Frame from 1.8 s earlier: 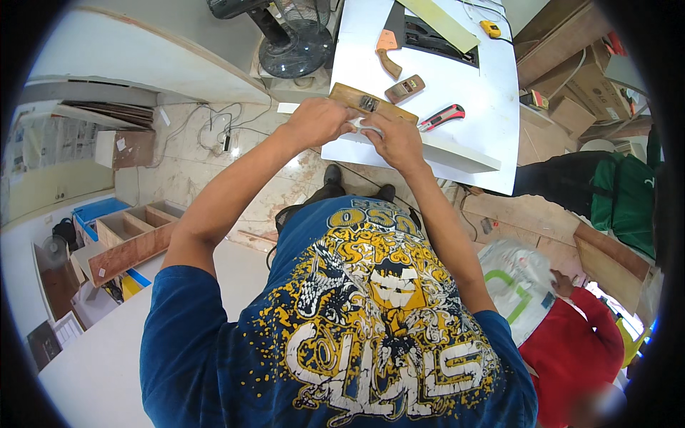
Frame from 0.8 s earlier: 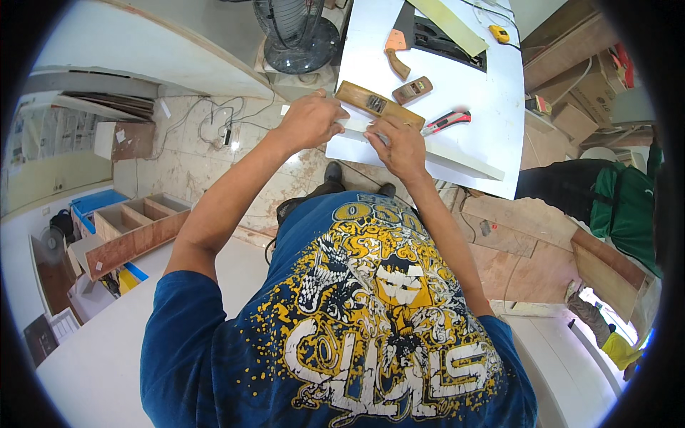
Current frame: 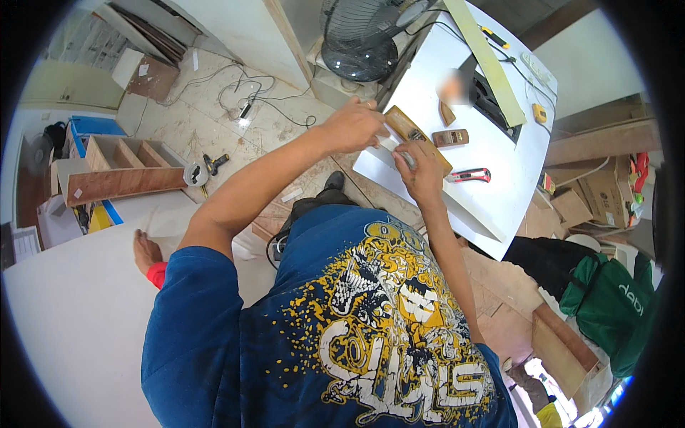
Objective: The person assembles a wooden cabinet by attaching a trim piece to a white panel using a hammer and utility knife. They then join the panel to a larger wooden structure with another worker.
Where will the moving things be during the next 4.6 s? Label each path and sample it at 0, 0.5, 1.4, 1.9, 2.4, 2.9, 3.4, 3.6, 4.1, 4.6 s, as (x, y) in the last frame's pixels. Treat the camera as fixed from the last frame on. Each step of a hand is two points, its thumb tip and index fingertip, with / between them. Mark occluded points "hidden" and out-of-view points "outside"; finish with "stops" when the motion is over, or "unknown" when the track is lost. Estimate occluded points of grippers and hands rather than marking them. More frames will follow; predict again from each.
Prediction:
left hand: (374, 146)/(384, 136) (366, 143)/(374, 132) (380, 132)/(382, 148) (363, 130)/(370, 138) (364, 127)/(367, 137) (338, 119)/(339, 109) (351, 129)/(362, 117) (350, 127)/(360, 115) (354, 115)/(355, 113) (356, 120)/(359, 109)
right hand: (396, 157)/(400, 153) (390, 161)/(380, 148) (393, 151)/(389, 142) (374, 139)/(367, 127) (374, 141)/(368, 130) (358, 133)/(363, 126) (359, 134)/(361, 120) (359, 134)/(362, 120) (359, 129)/(362, 120) (363, 133)/(363, 116)

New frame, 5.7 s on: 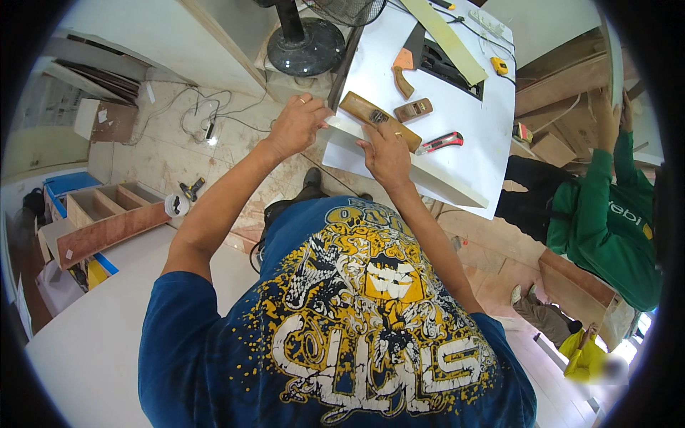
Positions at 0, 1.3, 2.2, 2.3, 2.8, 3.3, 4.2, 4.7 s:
white laminated panel: (394, 158) (394, 161) (406, 167) (411, 167) (393, 167) (385, 164) stops
left hand: (323, 125)/(330, 116) (307, 123)/(312, 112) (409, 171)/(432, 142) (430, 184)/(452, 155) (469, 226)/(486, 185) (402, 149)/(409, 111) (439, 170)/(443, 132) (404, 133)/(391, 93)
right hand: (360, 144)/(365, 128) (409, 176)/(422, 151) (481, 169)/(485, 168) (484, 169)/(486, 167) (500, 184)/(487, 170) (487, 177)/(485, 177) (484, 176)/(482, 177) (481, 173)/(479, 174)

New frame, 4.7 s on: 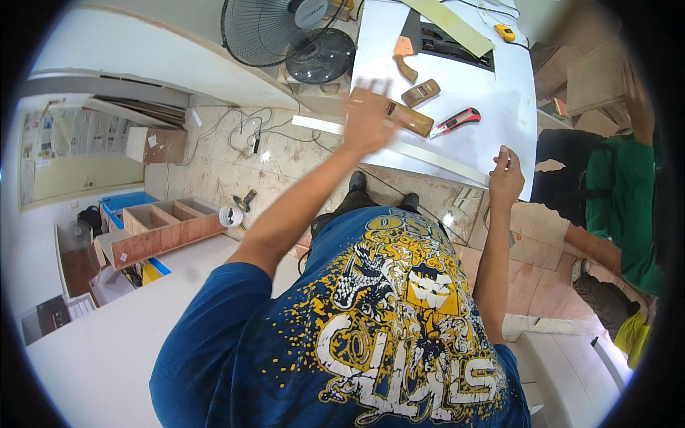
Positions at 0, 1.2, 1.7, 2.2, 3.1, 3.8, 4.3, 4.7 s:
white laminated panel: (396, 148) (406, 165) (415, 162) (413, 136) (392, 142) (413, 143) (404, 155) (402, 151)
left hand: (405, 116)/(385, 80) (358, 121)/(349, 97) (370, 121)/(357, 101) (372, 111)/(372, 101) (365, 79)/(362, 98) (382, 135)/(377, 121) (403, 128)/(399, 117) (443, 137)/(426, 107)
right hand: (503, 147)/(505, 150) (400, 133)/(418, 112) (520, 171)/(534, 162) (488, 165)/(490, 164) (497, 172)/(491, 177) (510, 172)/(527, 164) (428, 143)/(431, 139) (430, 144)/(435, 132)

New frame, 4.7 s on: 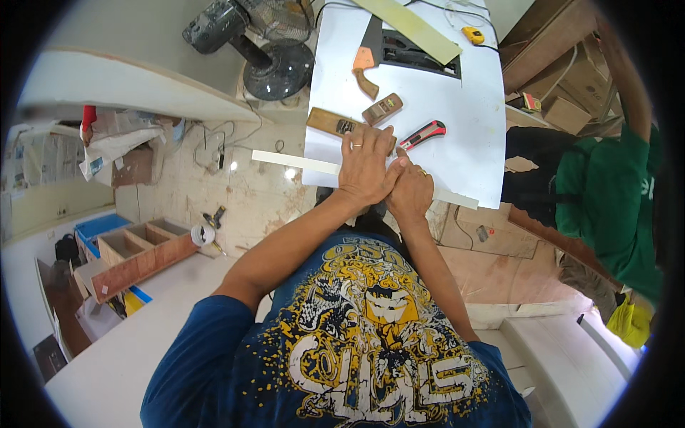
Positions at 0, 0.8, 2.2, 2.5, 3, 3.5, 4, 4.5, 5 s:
white laminated panel: (364, 175) (377, 180) (363, 167) (363, 167) (369, 169) (359, 175) (357, 174) (361, 175) (369, 173)
long wooden hand plane: (346, 128) (353, 130) (389, 171) (391, 179) (324, 170) (370, 181) (375, 184) (373, 185) (353, 175)
left hand: (406, 161)/(387, 128) (329, 136)/(337, 111) (392, 212)/(368, 166) (406, 204)/(381, 161) (340, 176)/(315, 149) (379, 196)/(361, 165) (381, 194)/(361, 161) (378, 197)/(359, 166) (368, 188)/(348, 156)
right hand: (393, 166)/(398, 152) (382, 192)/(385, 172) (405, 147)/(403, 138) (411, 151)/(410, 132) (416, 185)/(416, 167) (417, 191)/(417, 175) (417, 191)/(418, 174) (415, 193)/(414, 180) (447, 203)/(449, 187)

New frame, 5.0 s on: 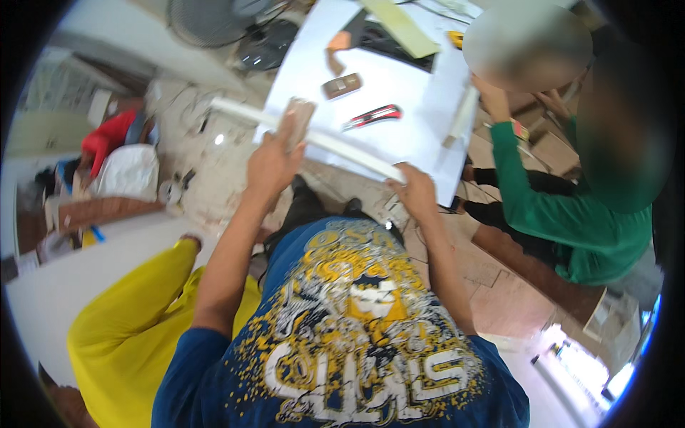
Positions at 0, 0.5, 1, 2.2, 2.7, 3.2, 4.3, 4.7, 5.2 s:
white laminated panel: (312, 137) (315, 147) (315, 140) (311, 148) (314, 143) (310, 143) (306, 144) (297, 132) (297, 139)
long wooden hand plane: (291, 131) (375, 173) (350, 157) (349, 196) (343, 214) (368, 189) (213, 133) (264, 129) (208, 121)
left hand: (304, 147)/(291, 113) (374, 194)/(378, 155) (352, 176)/(351, 137) (357, 179)/(347, 160) (321, 185)/(358, 189) (375, 206)/(362, 168) (233, 121)/(213, 103) (281, 141)/(262, 112) (229, 120)/(209, 103)
right hand: (388, 183)/(394, 168) (385, 180)/(393, 170) (386, 180)/(390, 173) (384, 180)/(383, 170) (381, 182)/(385, 164) (387, 168)/(383, 165) (396, 171)/(392, 166) (319, 155)/(313, 119) (315, 145)/(297, 113)

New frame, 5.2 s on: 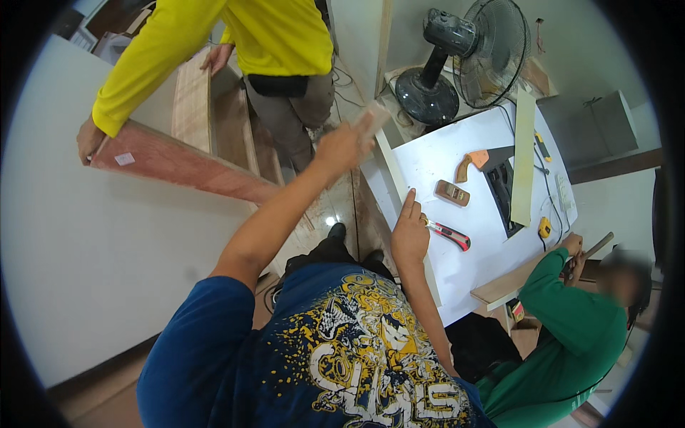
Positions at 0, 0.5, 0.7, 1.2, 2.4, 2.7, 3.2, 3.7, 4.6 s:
white laminated panel: (400, 205) (398, 197) (427, 194) (476, 195) (538, 169) (567, 182) (576, 160) (564, 165) (540, 187)
long wooden hand plane: (360, 131) (333, 112) (342, 116) (399, 174) (417, 155) stops
left hand: (373, 146)/(370, 116) (353, 101)/(335, 81) (366, 106)/(344, 85) (412, 171)/(409, 136) (528, 160)/(525, 153) (566, 177)/(558, 165) (573, 167)/(564, 156) (563, 168)/(557, 157) (516, 192)/(517, 178)
right hand: (406, 221)/(417, 190) (405, 221)/(418, 188) (439, 220)/(455, 192) (498, 221)/(502, 199) (593, 217)/(584, 178) (646, 215)/(625, 161) (617, 173)/(600, 164) (588, 200)/(586, 180) (636, 194)/(619, 143)

